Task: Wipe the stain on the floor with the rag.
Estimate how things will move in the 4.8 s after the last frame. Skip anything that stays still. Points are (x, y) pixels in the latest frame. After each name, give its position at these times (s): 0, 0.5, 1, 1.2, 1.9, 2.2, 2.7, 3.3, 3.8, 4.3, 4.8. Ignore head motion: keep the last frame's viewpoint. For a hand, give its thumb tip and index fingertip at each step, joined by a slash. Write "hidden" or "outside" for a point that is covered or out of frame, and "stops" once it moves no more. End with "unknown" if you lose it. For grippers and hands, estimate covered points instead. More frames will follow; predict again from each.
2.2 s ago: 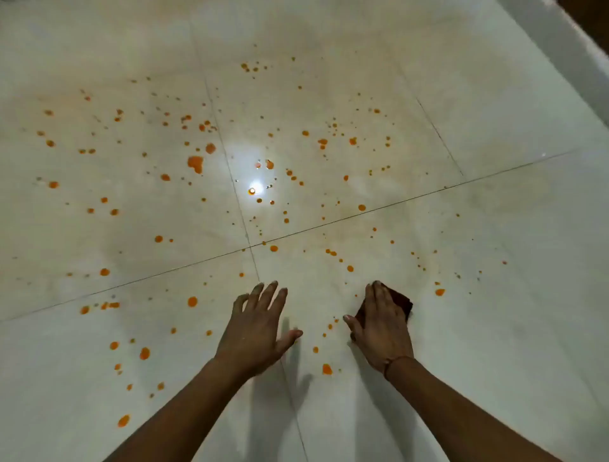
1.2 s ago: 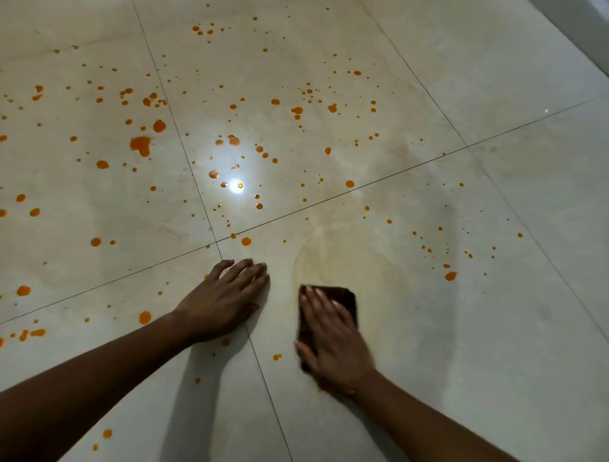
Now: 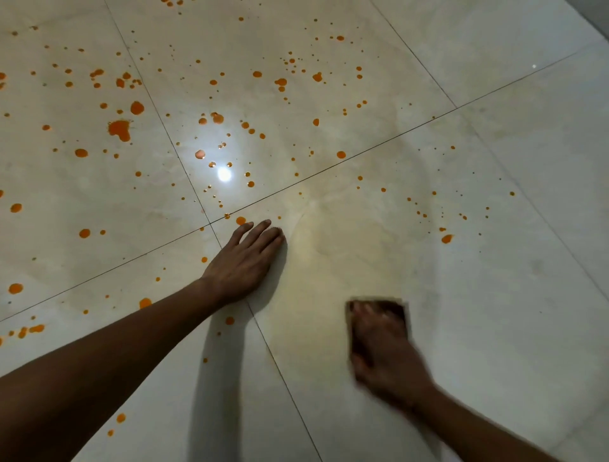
dark brown folded rag: (378, 331) (399, 281) (465, 291) (499, 229) (481, 213) (480, 237) (508, 204) (517, 223) (426, 212) (413, 201) (360, 156)
left hand: (264, 255)/(274, 236) (340, 291)/(339, 245) (384, 288)/(375, 234) (385, 290)/(372, 237) (389, 290)/(375, 232) (391, 288)/(378, 226) (412, 286)/(404, 218) (414, 285)/(407, 218) (363, 261)/(326, 212) (330, 285)/(297, 245) (279, 325)/(259, 271)
right hand: (349, 353)/(352, 305) (365, 297)/(379, 258) (440, 306)/(442, 264) (469, 217)/(492, 205) (451, 215)/(465, 189) (456, 250)/(460, 216) (479, 206)/(497, 183) (489, 219)/(510, 203) (402, 233)/(406, 196) (392, 218)/(393, 185) (328, 164)/(344, 134)

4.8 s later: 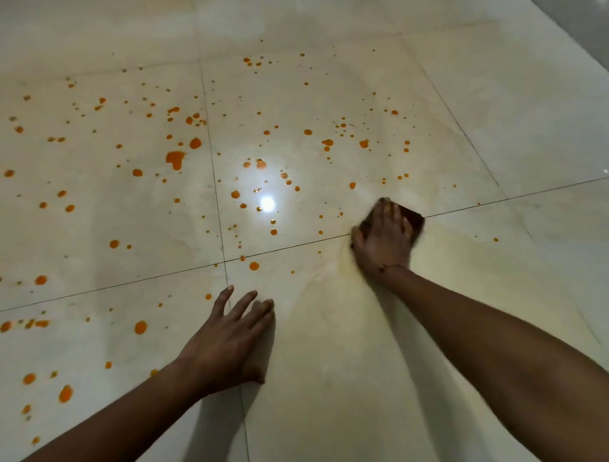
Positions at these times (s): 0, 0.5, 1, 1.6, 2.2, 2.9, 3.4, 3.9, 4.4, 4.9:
dark brown folded rag: (389, 228) (279, 271) (242, 302) (177, 333) (152, 322) (106, 350) (22, 389) outside (38, 377) (64, 330)
left hand: (260, 390)/(258, 323) (224, 384)/(229, 323) (144, 394)/(122, 346) (120, 417)/(84, 375) outside/(17, 420) outside outside outside outside outside
right hand: (355, 229)/(378, 203) (261, 300)/(256, 258) (237, 338)/(218, 298) (158, 374)/(148, 327) (125, 360)/(122, 313) (96, 393)/(73, 355) (1, 443)/outside outside (26, 426)/(4, 382) (61, 376)/(34, 341)

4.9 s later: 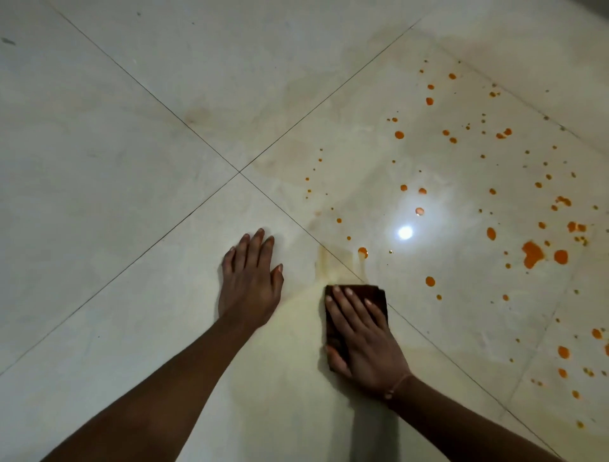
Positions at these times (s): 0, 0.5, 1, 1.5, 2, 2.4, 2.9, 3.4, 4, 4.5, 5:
dark brown folded rag: (356, 320) (349, 254) (347, 225) (408, 300) (462, 287) (469, 315) (513, 315) (532, 361) (570, 361) (589, 413) (589, 343)
left hand: (275, 268)/(267, 243) (273, 265)/(267, 242) (271, 265)/(268, 241) (344, 275)/(333, 243) (358, 284)/(344, 250) (369, 288)/(345, 248) (423, 358)/(398, 269) (426, 358)/(398, 269) (413, 350)/(470, 310) (418, 352)/(475, 309) (441, 386)/(469, 311)
right hand: (327, 351)/(330, 300) (322, 273)/(328, 232) (319, 236)/(328, 202) (375, 316)/(385, 273) (425, 290)/(446, 256) (448, 336)/(445, 290) (477, 319)/(497, 283) (496, 363)/(514, 325) (527, 356)/(555, 326) (546, 407)/(575, 378) (552, 330)/(582, 313)

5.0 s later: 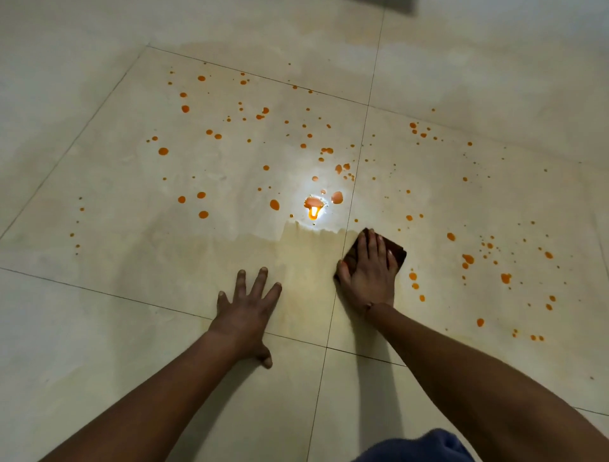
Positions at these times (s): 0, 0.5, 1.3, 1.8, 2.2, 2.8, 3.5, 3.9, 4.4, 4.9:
dark brown folded rag: (372, 257) (367, 257) (328, 256) (302, 268) (265, 280) (170, 236) (86, 201) (91, 206) (177, 226) (204, 205)
left hand: (270, 361)/(276, 281) (271, 362)/(276, 282) (271, 360)/(275, 280) (200, 327)/(200, 270) (148, 292)/(157, 243) (66, 269)/(54, 229) (23, 249)/(21, 224) (19, 250)/(19, 224) (90, 207)/(88, 189) (106, 183)/(96, 165)
right hand: (344, 262)/(364, 236) (340, 264)/(358, 234) (304, 273)/(310, 237) (282, 292)/(279, 253) (250, 316)/(238, 274) (144, 262)/(146, 227) (50, 217)/(61, 187) (53, 220)/(70, 189) (152, 248)/(155, 215) (180, 220)/(186, 189)

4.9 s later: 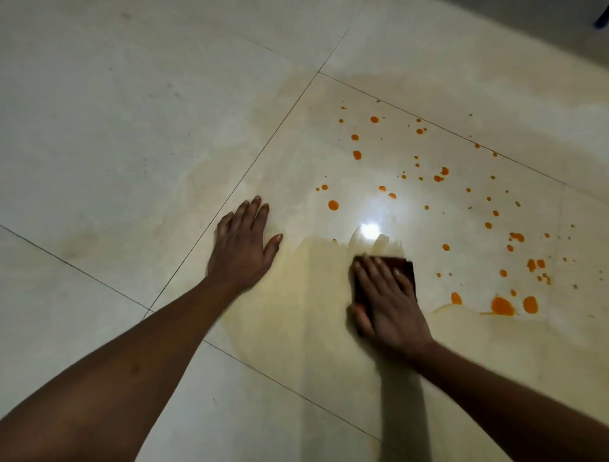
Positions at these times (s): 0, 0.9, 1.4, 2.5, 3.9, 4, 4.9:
dark brown folded rag: (383, 288) (348, 205) (331, 221) (467, 284) (545, 274) (504, 290) (506, 298)
left hand: (277, 236)/(263, 209) (262, 232)/(261, 210) (261, 233)/(261, 211) (392, 284)/(380, 245) (440, 326)/(437, 263) (441, 327)/(436, 263) (428, 331)/(439, 260)
right hand: (353, 300)/(359, 259) (317, 213)/(328, 179) (301, 237)/(313, 200) (432, 286)/(450, 253) (513, 269)/(530, 245) (474, 300)/(485, 262) (479, 315)/(482, 275)

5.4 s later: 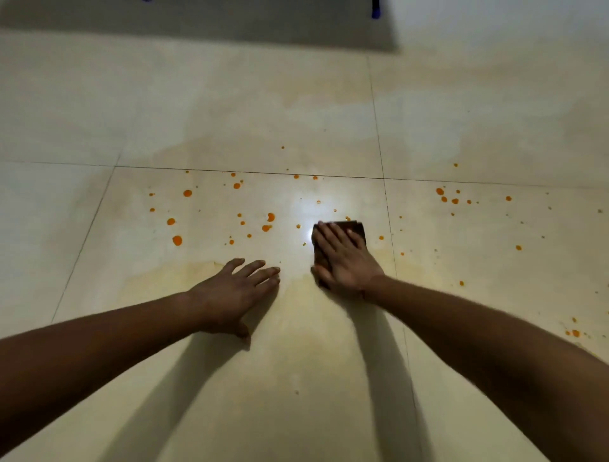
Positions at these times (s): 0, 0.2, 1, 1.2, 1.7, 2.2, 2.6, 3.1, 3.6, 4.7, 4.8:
dark brown folded rag: (339, 249) (324, 263) (269, 272) (279, 259) (256, 225) (183, 226) (169, 229) (154, 228) (159, 218) (196, 247) (224, 208)
left hand: (255, 336)/(280, 270) (258, 336)/(284, 275) (197, 310)/(194, 270) (198, 314)/(196, 271) (130, 269)/(116, 246) (118, 269)/(112, 248) (108, 230)/(100, 216) (102, 233)/(101, 216) stops
right hand: (313, 264)/(315, 228) (300, 282)/(300, 245) (244, 292)/(250, 254) (255, 272)/(263, 238) (224, 238)/(239, 206) (157, 248)/(168, 214) (145, 252)/(149, 217) (139, 259)/(132, 225) (153, 237)/(139, 217) (179, 269)/(179, 233) (199, 226)/(212, 194)

